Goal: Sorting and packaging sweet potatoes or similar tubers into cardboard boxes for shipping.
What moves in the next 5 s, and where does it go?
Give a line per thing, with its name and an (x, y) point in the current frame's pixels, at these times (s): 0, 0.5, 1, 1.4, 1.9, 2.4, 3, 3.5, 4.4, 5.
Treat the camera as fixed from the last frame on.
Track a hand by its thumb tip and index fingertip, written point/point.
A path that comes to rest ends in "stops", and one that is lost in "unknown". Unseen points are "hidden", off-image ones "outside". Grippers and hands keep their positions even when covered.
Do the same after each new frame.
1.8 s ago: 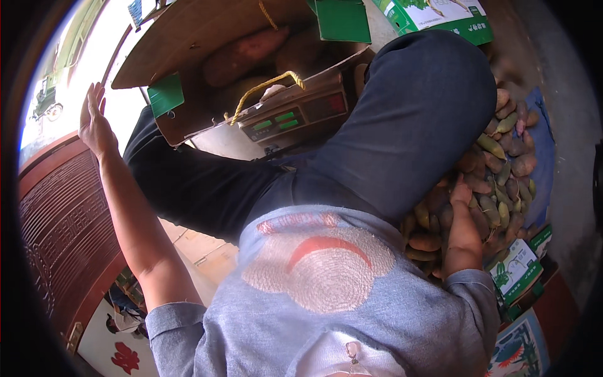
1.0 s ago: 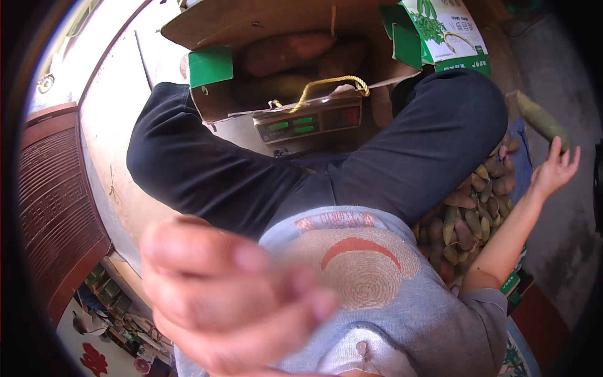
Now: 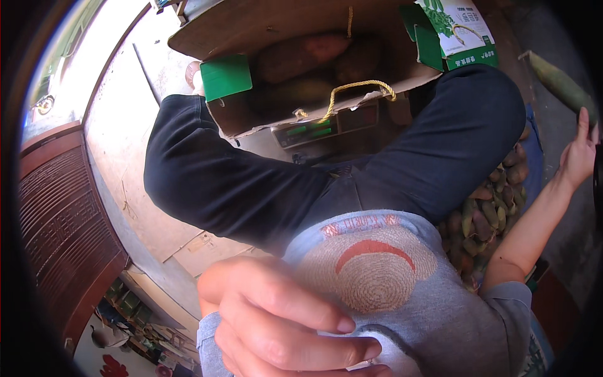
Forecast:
green and white cardboard box with rope handles: (306, 64) (306, 64) (306, 64) (306, 64) (306, 64) (311, 58) (211, 37) (123, 195) (179, 267) (179, 267)
left hand: (344, 372)/(362, 366) (479, 324)/(504, 316) (484, 159)/(488, 161) (446, 125)/(453, 128) outside (212, 29)/(206, 31) (117, 75)/(118, 75) (100, 258)/(98, 251) (143, 291)/(130, 277) (154, 90)/(153, 53)

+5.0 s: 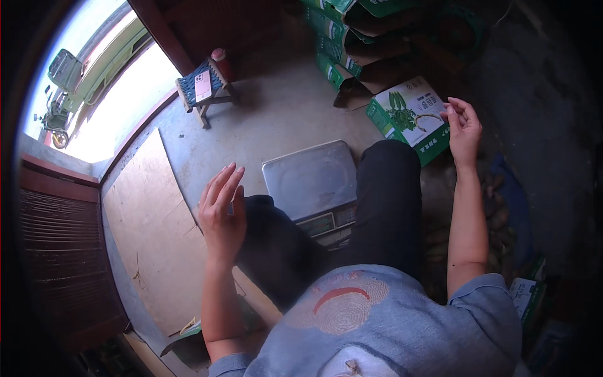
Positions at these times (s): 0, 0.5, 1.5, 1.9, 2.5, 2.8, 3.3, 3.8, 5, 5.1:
green and white cardboard box with rope handles: (412, 118) (412, 118) (414, 117) (440, 119) (365, 95) (295, 117) (292, 152) (297, 158) (319, 161) (319, 161)
left hand: (237, 188)/(242, 168) (296, 110)/(303, 95) (255, 101)/(259, 93) (248, 95)/(251, 88) (223, 94)/(222, 85) (223, 102)/(206, 94) (231, 114)/(227, 112) (243, 138)/(245, 129) (212, 113)/(212, 106) (219, 106)/(219, 102)
right hand: (449, 107)/(448, 99) (432, 174)/(433, 174) (434, 144)/(434, 146) (475, 116)/(474, 114) (441, 78)/(427, 72) (383, 105)/(362, 101) (380, 144)/(360, 144) (380, 152)/(363, 151) (443, 182)/(440, 177) (434, 218)/(431, 216)

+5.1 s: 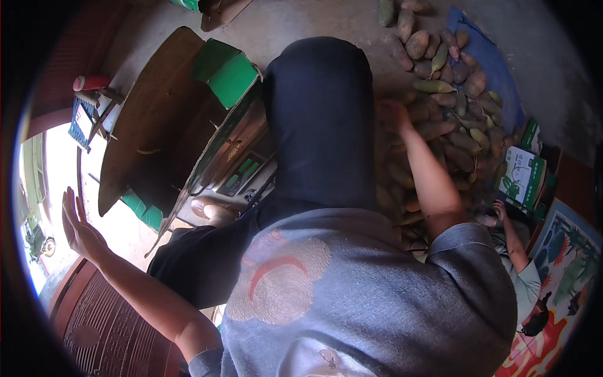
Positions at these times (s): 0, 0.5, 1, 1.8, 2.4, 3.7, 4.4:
green and white cardboard box with rope handles: (179, 132) (179, 132) (179, 132) (179, 132) (179, 132) (196, 147) (184, 143)
long yellow-green tuber: hidden (395, 99) (395, 99) (405, 83) (389, 32) hidden hidden
left hand: (66, 204)/(67, 189) (60, 217)/(67, 198) (72, 229)/(75, 221) (86, 232)/(88, 225) (69, 198)/(72, 186) (108, 184)/(111, 182) (62, 214)/(71, 192)
right hand: (380, 105)/(377, 103) (360, 151)/(361, 151) (362, 100)/(372, 88) (372, 81)/(390, 95) (392, 56)/(392, 45) (211, 146)/(201, 141) (408, 26)/(405, 17)

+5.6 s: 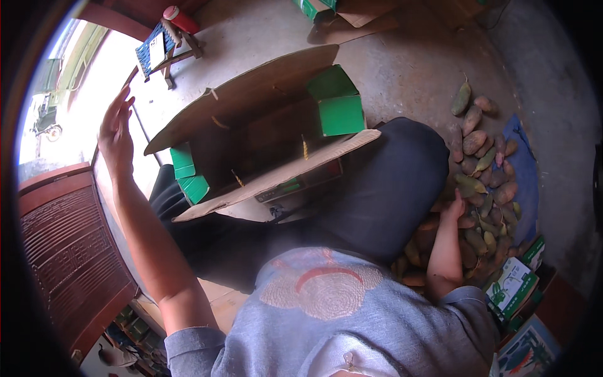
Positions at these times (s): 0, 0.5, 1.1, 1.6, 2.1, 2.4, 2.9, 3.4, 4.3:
green and white cardboard box with rope handles: (266, 137) (266, 137) (273, 140) (267, 151) (268, 135) (268, 135) (268, 135) (268, 135) (265, 142)
large brown sweet potato: hidden hidden hidden hidden hidden hidden (447, 201) (443, 137) (244, 147)
left hand: (126, 102)/(128, 88) (169, 98)/(175, 84) (182, 129)/(184, 126) (181, 131)/(181, 126) (126, 115)/(132, 104) (140, 118)/(142, 110) (131, 141)/(130, 137) (132, 114)/(134, 106) (183, 122)/(183, 113)
right hand: (457, 190)/(460, 194) (483, 48)/(477, 4) (246, 147)/(231, 134) (232, 136)/(218, 121) (473, 146)/(473, 136) (445, 204)/(450, 203) (436, 194)/(437, 207) (435, 153)/(439, 146) (264, 161)/(259, 122)

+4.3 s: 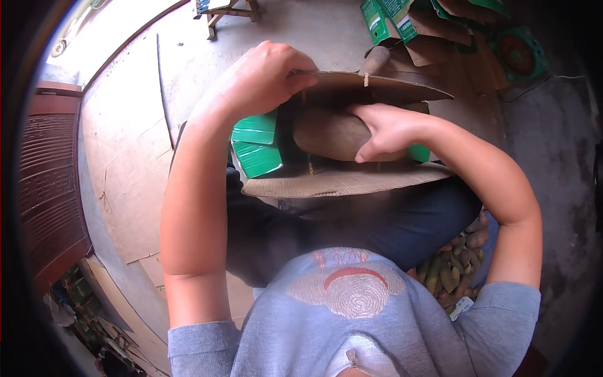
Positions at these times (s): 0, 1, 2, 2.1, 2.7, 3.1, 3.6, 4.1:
green and white cardboard box with rope handles: hidden (487, 154) (459, 166) (461, 167) (473, 124) (460, 79) (451, 78) (451, 78)
tapered brown sweet potato: (375, 61) (375, 61) (375, 61) (375, 61) (375, 61) (375, 61) (375, 61) (373, 77)
left hand: (310, 80)/(306, 71) (304, 87)/(307, 77) (272, 32)/(271, 31) (273, 27)/(272, 26) (275, 30)/(279, 26) (275, 33)/(279, 31) (278, 35)/(284, 33) (281, 35)/(282, 34)
right hand: (362, 158)/(353, 117) (365, 149)/(345, 128) (470, 205)/(469, 209) (470, 203)/(470, 207) (492, 120)/(494, 124) (451, 75)/(460, 63) (395, 70)/(383, 55) (387, 84)/(379, 60)

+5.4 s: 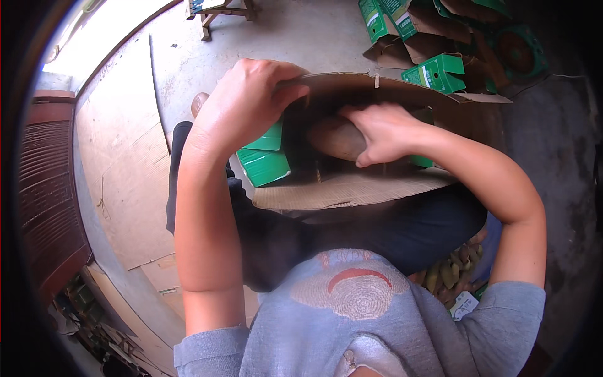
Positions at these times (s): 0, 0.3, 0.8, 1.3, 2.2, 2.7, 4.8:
reddish brown sweet potato: hidden hidden hidden hidden hidden (471, 189) (344, 137)
left hand: (301, 88)/(297, 74) (298, 91)/(297, 78) (296, 86)/(289, 78) (246, 23)/(253, 9) (215, 50)/(217, 37) (295, 28)/(302, 19) (234, 11)/(238, 3)
right hand: (368, 159)/(353, 116) (306, 153)/(307, 132) (341, 139)/(326, 110) (474, 194)/(474, 185) (410, 228)/(413, 223) (466, 188)/(478, 186) (446, 199)/(445, 193)

